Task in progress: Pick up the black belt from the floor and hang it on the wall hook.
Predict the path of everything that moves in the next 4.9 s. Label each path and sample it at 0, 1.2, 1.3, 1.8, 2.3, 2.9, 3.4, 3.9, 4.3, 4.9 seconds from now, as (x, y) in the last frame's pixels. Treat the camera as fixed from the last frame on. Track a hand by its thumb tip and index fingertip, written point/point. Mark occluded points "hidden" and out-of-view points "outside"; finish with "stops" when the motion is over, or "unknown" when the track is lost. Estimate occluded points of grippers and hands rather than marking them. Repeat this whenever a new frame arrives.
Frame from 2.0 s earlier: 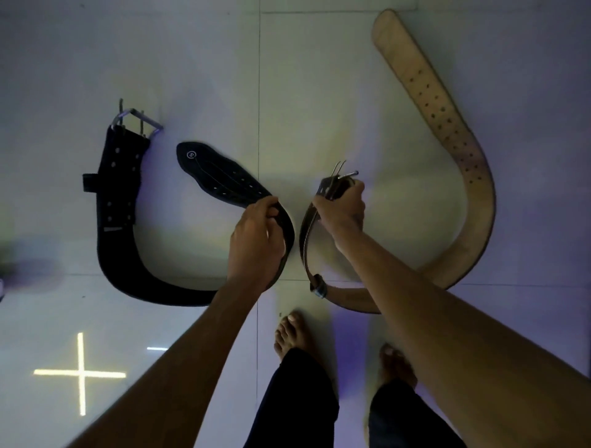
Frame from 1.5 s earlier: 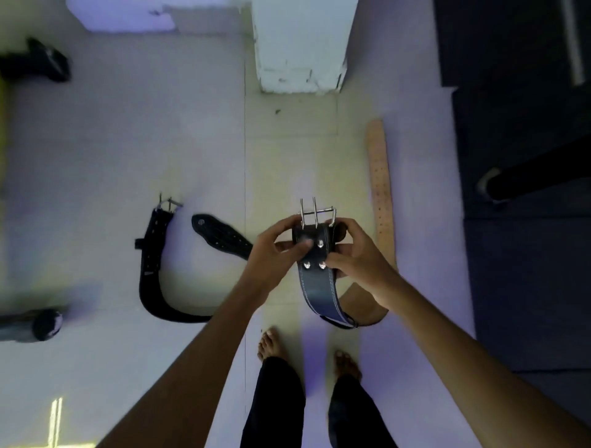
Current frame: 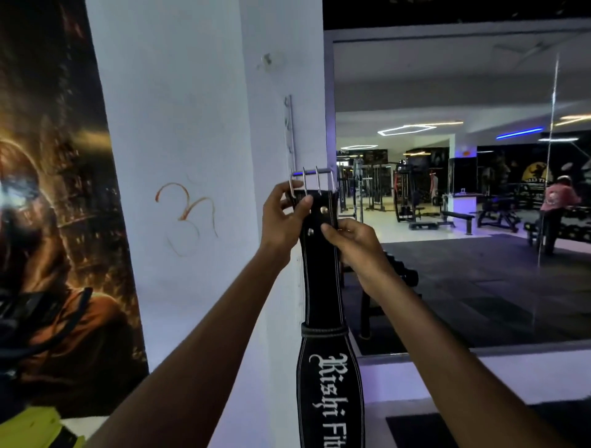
black Rishi Fitness belt with tan lining: (331, 411) (322, 364) (320, 368) (308, 368) (324, 378) (336, 377) (327, 377) (332, 395) (340, 402) (338, 333)
left hand: (309, 199)/(304, 188) (293, 146)/(289, 137) (291, 149)/(287, 141) (291, 157)/(284, 147) (303, 191)/(305, 182) (322, 322)/(326, 320) (319, 284)/(323, 276) (322, 355)/(324, 341) (307, 185)/(282, 158) (324, 187)/(315, 172)
right hand: (322, 228)/(324, 232) (319, 281)/(322, 276) (318, 319)/(322, 325) (319, 322)/(321, 306) (321, 174)/(320, 174) (332, 154)/(331, 152) (330, 149)/(328, 149) (336, 175)/(335, 173) (332, 183)/(331, 169) (331, 184)/(332, 170)

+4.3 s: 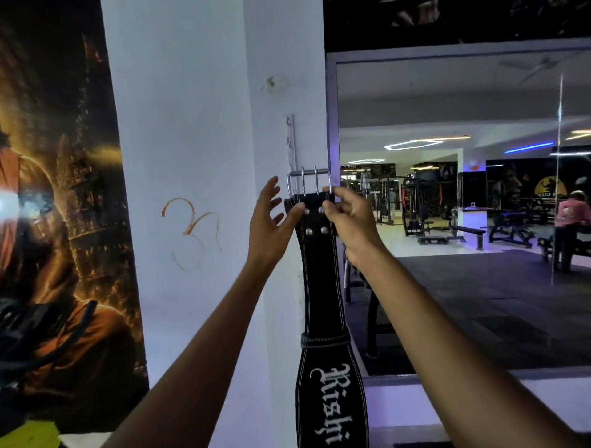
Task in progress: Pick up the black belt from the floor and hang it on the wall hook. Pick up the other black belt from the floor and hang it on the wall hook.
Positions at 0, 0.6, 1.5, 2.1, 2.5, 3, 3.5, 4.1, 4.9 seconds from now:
black Rishi Fitness belt with tan lining: (332, 430) (331, 359) (291, 295) (309, 296) (302, 300) (299, 318) stops
left hand: (300, 205)/(277, 178) (320, 206)/(312, 191) (290, 190)/(290, 182) (293, 199)/(286, 191) (288, 192)/(289, 191) (274, 214)/(270, 208) (234, 412)/(229, 403) outside outside
right hand: (326, 203)/(325, 189) (328, 203)/(328, 189) (296, 182)/(294, 183) (296, 194)/(298, 191) (295, 195)/(302, 193) (297, 214)/(299, 208) (263, 411)/(266, 391) outside outside

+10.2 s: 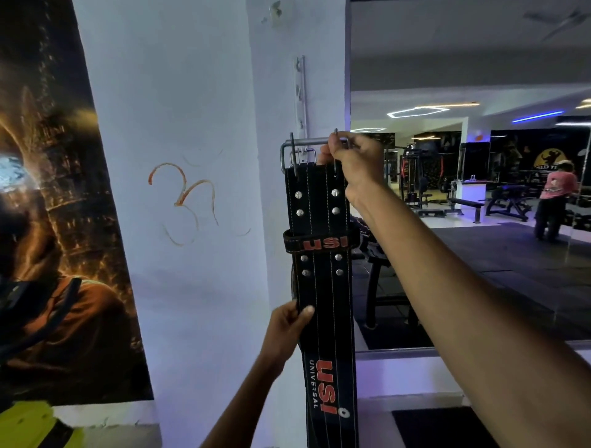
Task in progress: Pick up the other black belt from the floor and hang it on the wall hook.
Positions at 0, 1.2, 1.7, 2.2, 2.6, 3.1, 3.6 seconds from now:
black USI belt with red logo: (328, 374) (331, 388) (345, 352) (323, 294) (304, 255) (309, 228) (307, 228)
left hand: (311, 310)/(317, 314) (287, 218)/(269, 190) (324, 178)/(327, 175) (314, 159)/(312, 149) (294, 114)/(276, 94) (297, 96)/(282, 85) (289, 101)/(288, 103)
right hand: (330, 142)/(331, 140) (344, 141)/(343, 139) (344, 156)/(350, 145) (333, 156)/(334, 153) (313, 112)/(314, 111) (312, 95)/(314, 95) (309, 102)/(316, 98)

